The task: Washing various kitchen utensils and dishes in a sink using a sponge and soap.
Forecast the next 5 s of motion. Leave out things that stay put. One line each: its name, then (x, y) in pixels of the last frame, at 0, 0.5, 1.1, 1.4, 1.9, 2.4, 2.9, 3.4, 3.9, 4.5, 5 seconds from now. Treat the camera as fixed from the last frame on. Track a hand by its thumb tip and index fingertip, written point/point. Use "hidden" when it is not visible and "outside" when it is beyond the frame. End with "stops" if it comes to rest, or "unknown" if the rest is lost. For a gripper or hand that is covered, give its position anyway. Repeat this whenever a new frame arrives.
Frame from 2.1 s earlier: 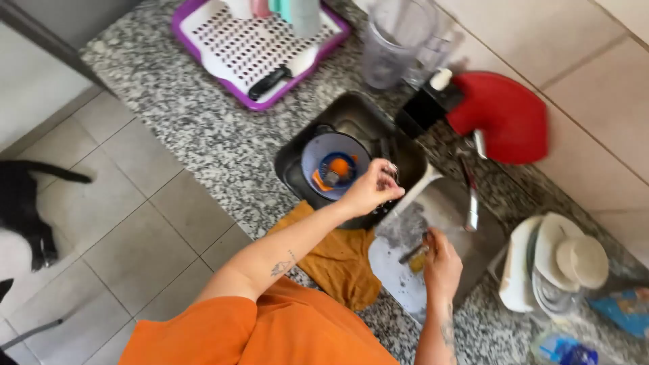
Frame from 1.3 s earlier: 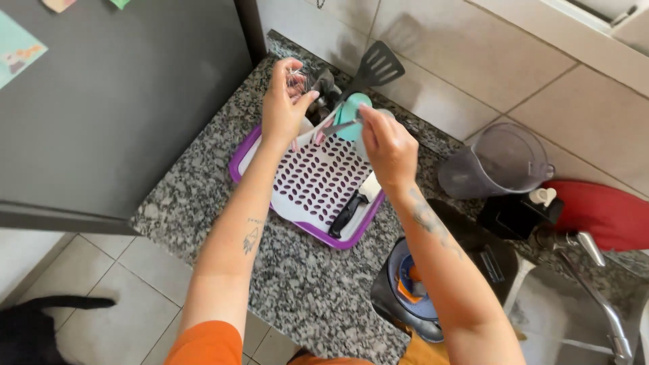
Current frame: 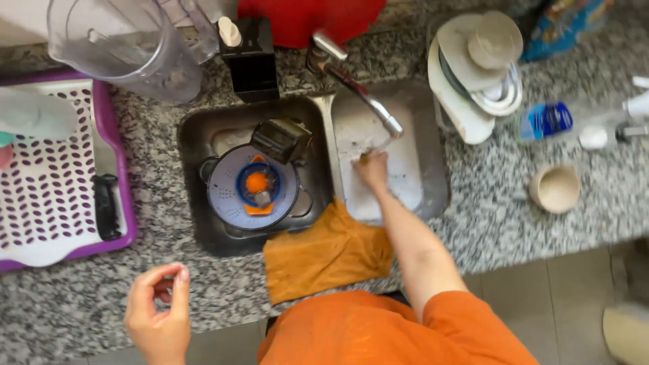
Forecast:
yellow sponge: (363, 158) (362, 160) (361, 162) (361, 163) (377, 133) (378, 133) (263, 68) (255, 81) (392, 143) (381, 142) hidden
metal box grater: (281, 140) (281, 140) (281, 140) (281, 140) (281, 140) (281, 140) (281, 140) (281, 140) (281, 140) (311, 154) (384, 163)
left hand: (183, 271)/(177, 268) (289, 266)/(288, 260) (323, 268)/(324, 258) (308, 286)/(308, 274) (310, 266)/(312, 253) (286, 250)/(292, 267) (212, 87)/(217, 38) (218, 60)/(224, 17) (267, 152)/(262, 149) (266, 160)/(275, 187) (339, 146)/(334, 154)
right hand: (356, 162)/(369, 155) (384, 124)/(380, 115) (362, 211)/(354, 197) (368, 148)/(360, 157) (383, 119)/(377, 140) (366, 138)/(373, 135) (262, 61)/(268, 61) (254, 61)/(259, 69) (392, 133)/(389, 132) (390, 130)/(389, 134) (420, 155)/(425, 151)

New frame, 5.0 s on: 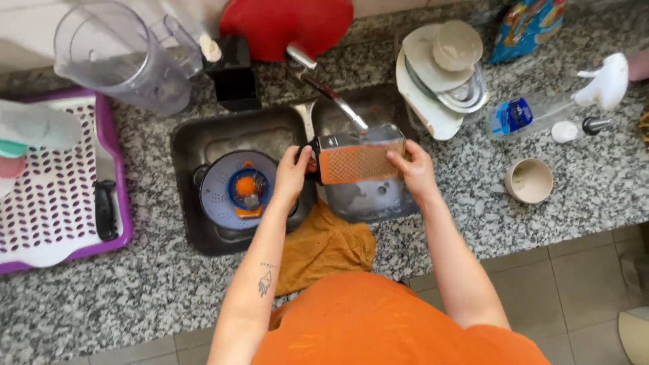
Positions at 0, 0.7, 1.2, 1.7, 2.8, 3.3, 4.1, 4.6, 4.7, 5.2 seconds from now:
yellow sponge: hidden hidden (394, 146) (348, 124) (338, 152) (361, 141) (348, 139) (354, 141) (357, 143) (375, 139)
metal box grater: (357, 159) (368, 147) (353, 146) (352, 168) (346, 156) (340, 161) stops
left hand: (310, 143)/(308, 152) (341, 134)/(351, 146) (343, 147)/(334, 140) (342, 162)/(334, 149) (334, 168)/(324, 153) (337, 179)/(319, 151) (340, 184)/(320, 152) (336, 181)/(317, 150) (336, 183)/(317, 151) (330, 175)/(314, 151)
right hand: (387, 150)/(392, 146) (354, 161)/(352, 160) (381, 147)/(393, 141) (357, 130)/(351, 117) (334, 152)/(336, 146) (361, 131)/(364, 125) (344, 123)/(353, 123) (347, 126)/(357, 126) (353, 129)/(361, 129) (375, 130)/(377, 131)

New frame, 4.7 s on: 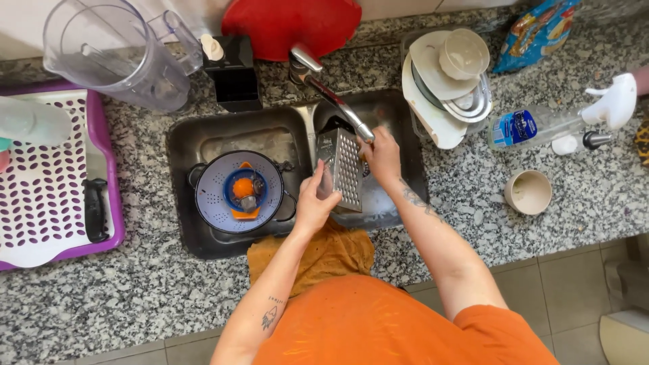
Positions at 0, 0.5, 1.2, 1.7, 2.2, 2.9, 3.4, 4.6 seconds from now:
yellow sponge: (362, 152) (380, 149) (388, 139) (391, 146) (393, 152) hidden hidden hidden
metal box grater: (341, 167) (342, 166) (342, 155) (355, 165) (353, 150) (365, 139) (361, 132) (352, 150)
left hand: (340, 193)/(321, 159) (335, 185)/(319, 159) (324, 159)/(333, 160) (332, 165)/(350, 170) (337, 135)/(344, 147) (353, 137)/(348, 141) (351, 136)/(347, 142) (344, 139)/(334, 143)
right hand: (358, 138)/(367, 138) (380, 140)/(383, 141) (391, 123)/(397, 128) (355, 151)/(361, 142) (401, 136)/(402, 139) (345, 150)/(347, 149) (349, 161)/(351, 159) (336, 154)/(340, 155)

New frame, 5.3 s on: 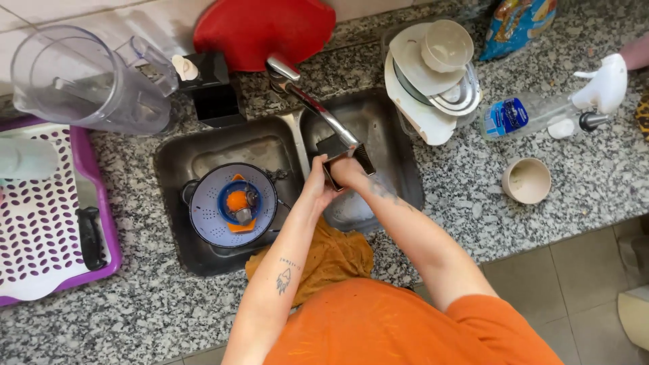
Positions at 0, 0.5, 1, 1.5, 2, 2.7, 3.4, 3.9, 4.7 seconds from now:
yellow sponge: hidden hidden hidden (351, 160) (333, 177) hidden hidden hidden hidden
metal box grater: (346, 157) (360, 139) (350, 142) (350, 142) (338, 149) (339, 143) (353, 149) (359, 149) (349, 163)
left hand: (330, 150)/(332, 161) (340, 147)/(356, 154) (326, 143)/(343, 150) (340, 149)/(354, 154) (310, 147)/(335, 152) (317, 142)/(343, 151) (328, 148)/(357, 154) (333, 147)/(361, 159) (328, 156)/(357, 164)
right hand: (334, 174)/(338, 177) (339, 157)/(340, 157) (333, 152)/(333, 147) (356, 143)/(351, 143) (337, 183)/(331, 163) (330, 163)/(329, 159) (327, 127)/(329, 122) (335, 148)/(338, 150) (367, 155)/(372, 141)

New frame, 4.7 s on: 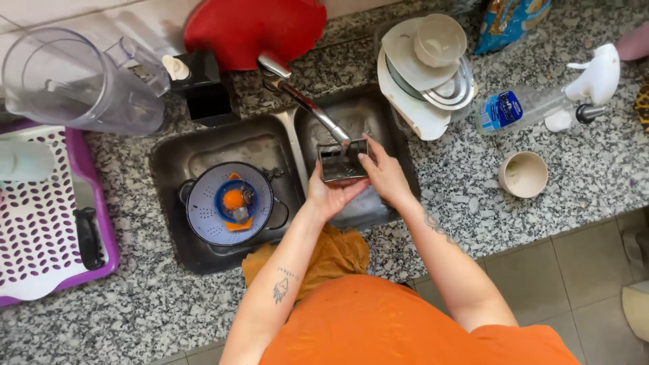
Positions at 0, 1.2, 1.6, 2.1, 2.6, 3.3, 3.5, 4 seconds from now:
metal box grater: (343, 161) (334, 162) (327, 151) (382, 159) (389, 203) (69, 163) (60, 126) (69, 117)
left hand: (323, 155)/(352, 162) (340, 183)/(304, 144) (284, 156)/(277, 159) (277, 239)/(270, 226) (212, 279)/(220, 264) (99, 249)/(91, 228) (74, 224)/(46, 202) (74, 151)/(20, 135)
right hand: (360, 153)/(365, 138) (347, 141)/(350, 143) (359, 166)/(368, 150) (392, 195)/(393, 157) (402, 237)/(377, 196) outside outside (39, 253)/(26, 236)

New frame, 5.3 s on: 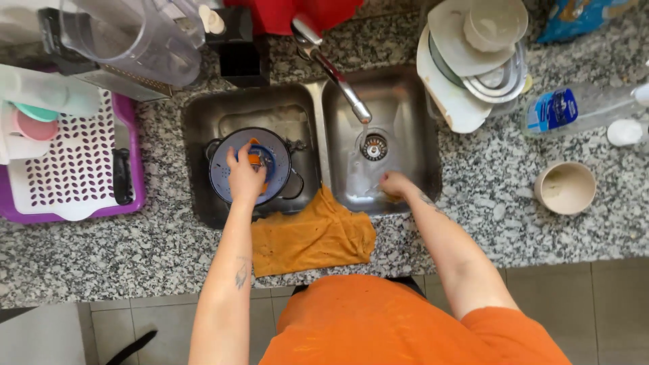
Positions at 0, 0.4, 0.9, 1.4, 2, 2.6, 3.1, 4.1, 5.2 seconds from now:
yellow sponge: (390, 193) (343, 132) (383, 131) (377, 148) (374, 132) (376, 136) (386, 124) (354, 130) (355, 133)
small clear plastic cap: (253, 170) (333, 148) (366, 136) (364, 129) (355, 133) (362, 130) (362, 131) hidden (333, 179)
left hand: (263, 169)/(250, 148) (327, 128)/(332, 129) (363, 129)/(363, 121) (364, 130)/(358, 110) (360, 149)/(354, 129) (354, 120)/(362, 121) (355, 120)/(359, 115) (354, 118)/(365, 128) (348, 188)/(340, 169)
right hand: (382, 186)/(381, 183) (342, 124)/(345, 109) (388, 105)/(388, 122) (364, 141)/(373, 118) (360, 139)/(363, 119) (364, 138)/(366, 121) (380, 118)/(386, 104) (368, 133)/(372, 130) (350, 101)/(351, 114)

